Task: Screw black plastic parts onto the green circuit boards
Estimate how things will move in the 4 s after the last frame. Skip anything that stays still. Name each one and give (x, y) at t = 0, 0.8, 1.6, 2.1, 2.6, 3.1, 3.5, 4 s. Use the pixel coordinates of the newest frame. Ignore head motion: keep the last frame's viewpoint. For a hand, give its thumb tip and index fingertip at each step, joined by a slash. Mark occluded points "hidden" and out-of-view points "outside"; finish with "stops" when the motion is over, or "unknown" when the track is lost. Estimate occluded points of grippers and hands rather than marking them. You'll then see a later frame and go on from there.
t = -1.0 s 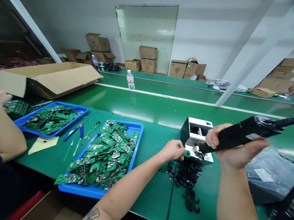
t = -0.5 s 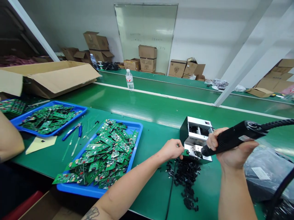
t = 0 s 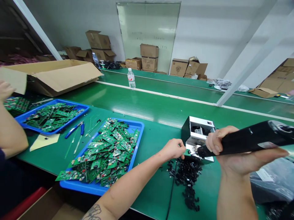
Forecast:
black electric screwdriver: (243, 140) (221, 134) (233, 141) (233, 161) (215, 164) stops
green circuit board: (188, 152) (188, 152) (187, 152) (174, 140) (169, 138) (172, 142) (180, 156) (189, 177)
small black plastic part: hidden hidden hidden hidden hidden hidden (198, 203) (200, 196)
left hand: (183, 150)/(184, 152) (184, 151)/(184, 152) (185, 150)/(183, 152) (173, 138)/(171, 135) (173, 132)/(170, 134) (180, 138)/(177, 139) (186, 156)/(185, 155) (190, 178)/(194, 178)
right hand: outside/(220, 138) (255, 144)/(205, 134) (275, 149)/(216, 135) (248, 152)/(228, 152) (213, 150)/(216, 157) (222, 169)/(225, 171) (199, 206)/(204, 215) (201, 201)/(203, 202)

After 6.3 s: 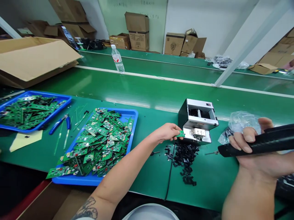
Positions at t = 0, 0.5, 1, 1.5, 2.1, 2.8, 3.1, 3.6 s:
black electric screwdriver: (260, 144) (245, 117) (240, 126) (221, 106) (220, 106) (245, 118) (243, 119) (239, 123)
green circuit board: (181, 134) (179, 134) (175, 135) (173, 135) stops
right hand: outside/(254, 119) (293, 125)/(222, 115) outside/(224, 115) (271, 107)/(207, 101) (260, 112)/(201, 108) outside/(223, 116) outside/(222, 117) (290, 139)/(218, 117)

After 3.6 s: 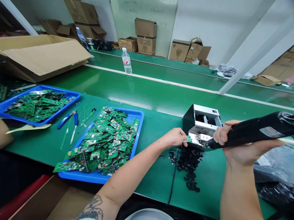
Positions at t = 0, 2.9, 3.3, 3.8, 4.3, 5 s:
black electric screwdriver: (250, 131) (212, 154) (217, 152) stops
green circuit board: (188, 139) (179, 110) stops
green circuit board: hidden hidden hidden (163, 133) (167, 139) (171, 135)
left hand: (188, 140)/(187, 143) (137, 124)/(136, 121) (139, 115)/(138, 113) (169, 124)/(167, 129) (173, 137)/(173, 136) (174, 133)/(172, 131)
right hand: outside/(227, 125) (210, 142)/(213, 142) (209, 146)/(208, 141) (174, 153)/(173, 154) (179, 151)/(178, 153) (180, 151)/(177, 148)

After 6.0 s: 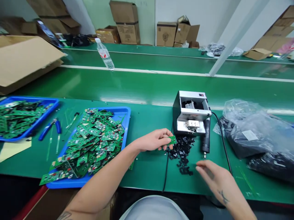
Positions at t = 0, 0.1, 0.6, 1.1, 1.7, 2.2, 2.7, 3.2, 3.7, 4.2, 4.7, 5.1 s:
green circuit board: (170, 141) (174, 147) (177, 156) (178, 160) (179, 164) (178, 163) (179, 163) (181, 160) (182, 161) (181, 160) (181, 156) (176, 134)
small black plastic part: hidden (192, 174) (186, 170) (186, 159) (186, 163) (185, 162) (186, 164) (187, 160) (187, 162) (186, 161) (185, 156) hidden
left hand: (174, 140)/(173, 140) (177, 145)/(174, 145) (181, 154)/(178, 156) (184, 158)/(180, 158) (183, 162)/(184, 162) (182, 161)/(183, 164) (183, 162)/(184, 164) (183, 158)/(185, 159) (181, 160)/(185, 161) (181, 157)/(184, 158) (181, 152)/(183, 154) (180, 133)/(180, 133)
right hand: (198, 168)/(198, 167) (195, 175)/(195, 174) (191, 173)/(190, 173) (190, 167)/(185, 163) (190, 168)/(187, 168) (190, 167)/(187, 168) (191, 169)/(192, 174) (189, 164)/(189, 160) (187, 164)/(186, 167) (186, 161)/(186, 165) (188, 157)/(186, 159) (203, 132)/(210, 128)

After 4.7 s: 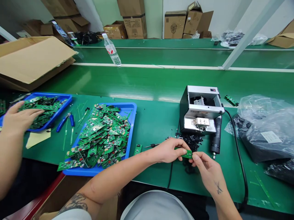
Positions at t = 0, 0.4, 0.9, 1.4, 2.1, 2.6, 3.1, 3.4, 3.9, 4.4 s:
black electric screwdriver: (216, 134) (215, 136) (270, 149) (284, 121) (260, 101) (248, 91) (233, 88) (232, 88) (256, 100) (254, 111)
green circuit board: (187, 154) (182, 133) (181, 127) stops
left hand: (188, 151)/(190, 153) (187, 131)/(187, 130) (182, 125)/(181, 125) stops
right hand: (195, 156)/(192, 158) (212, 131)/(220, 127) (276, 135)/(262, 129) outside/(262, 105) outside/(227, 99) outside/(223, 85) (277, 91)/(207, 90) (265, 96)/(203, 92) outside/(232, 98) outside/(234, 100)

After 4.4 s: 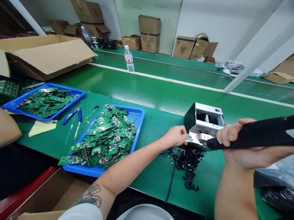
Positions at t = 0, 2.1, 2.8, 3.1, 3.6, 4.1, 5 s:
black electric screwdriver: (255, 134) hidden (216, 152) stops
green circuit board: (189, 139) (169, 108) (179, 107) (179, 107) (179, 107) (179, 107) hidden
green circuit board: hidden hidden hidden hidden (160, 123) (169, 143) (170, 143)
small black plastic part: hidden hidden hidden (170, 150) (171, 147) (174, 146) (176, 145)
left hand: (187, 136)/(186, 138) (170, 114)/(172, 105) (131, 124)/(132, 120) (135, 116)/(133, 115) (161, 125)/(161, 125) (170, 145)/(171, 142) (171, 144)/(174, 143)

